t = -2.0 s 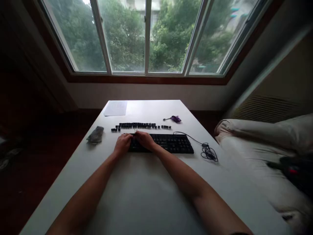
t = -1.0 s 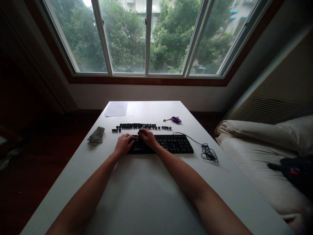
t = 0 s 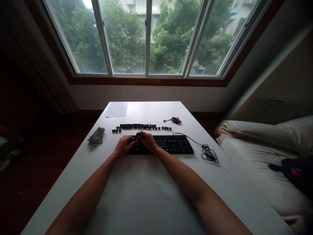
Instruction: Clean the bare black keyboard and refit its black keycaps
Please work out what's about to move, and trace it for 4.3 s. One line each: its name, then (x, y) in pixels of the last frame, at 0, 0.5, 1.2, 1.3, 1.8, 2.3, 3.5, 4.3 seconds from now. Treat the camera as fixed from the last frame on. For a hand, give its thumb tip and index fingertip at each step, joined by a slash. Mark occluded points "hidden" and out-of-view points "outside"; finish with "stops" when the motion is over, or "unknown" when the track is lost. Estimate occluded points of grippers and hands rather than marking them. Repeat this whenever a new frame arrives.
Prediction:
black keycap: (135, 140) (135, 140) (136, 139) (136, 139) (131, 137) (121, 135) (120, 135) (123, 132)
left hand: (135, 142)/(134, 141) (136, 143)/(134, 143) (135, 142)/(136, 139) (134, 142)/(136, 138) (131, 139)/(133, 135) (121, 136)/(122, 135) stops

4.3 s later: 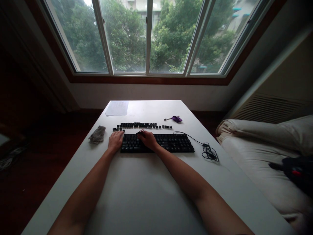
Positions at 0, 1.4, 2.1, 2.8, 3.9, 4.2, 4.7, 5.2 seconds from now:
left hand: (122, 136)/(124, 132) (125, 134)/(126, 133) (127, 137)/(127, 134) (126, 137)/(127, 134) (133, 139)/(135, 134) (133, 140)/(137, 135) (134, 142)/(137, 137) (131, 140)/(136, 136)

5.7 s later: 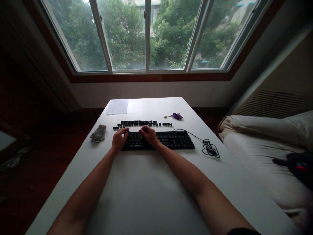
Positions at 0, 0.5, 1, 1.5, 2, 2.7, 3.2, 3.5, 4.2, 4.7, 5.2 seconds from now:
black keycap: hidden hidden hidden hidden hidden hidden hidden (144, 135) (138, 133) (139, 134) (135, 133)
left hand: (127, 133)/(130, 129) (127, 129)/(128, 127) (128, 128)/(128, 127) (127, 128)/(128, 127) (128, 127)/(127, 126) (134, 136)/(136, 134) (134, 136)/(135, 134) (134, 136)/(135, 134) (137, 136)/(138, 131) (138, 138)/(140, 135) (135, 135)/(137, 133)

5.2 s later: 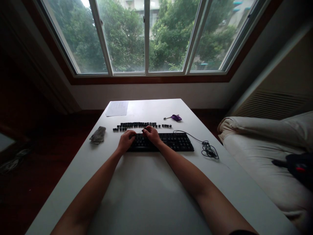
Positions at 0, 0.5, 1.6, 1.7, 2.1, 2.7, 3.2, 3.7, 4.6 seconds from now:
black keycap: (134, 134) (129, 128) stops
left hand: (134, 137)/(137, 135) (129, 128)/(130, 127) (130, 128)/(130, 128) (129, 128)/(130, 128) (127, 125)/(129, 125) (140, 133)/(141, 133) (140, 137)/(141, 136) stops

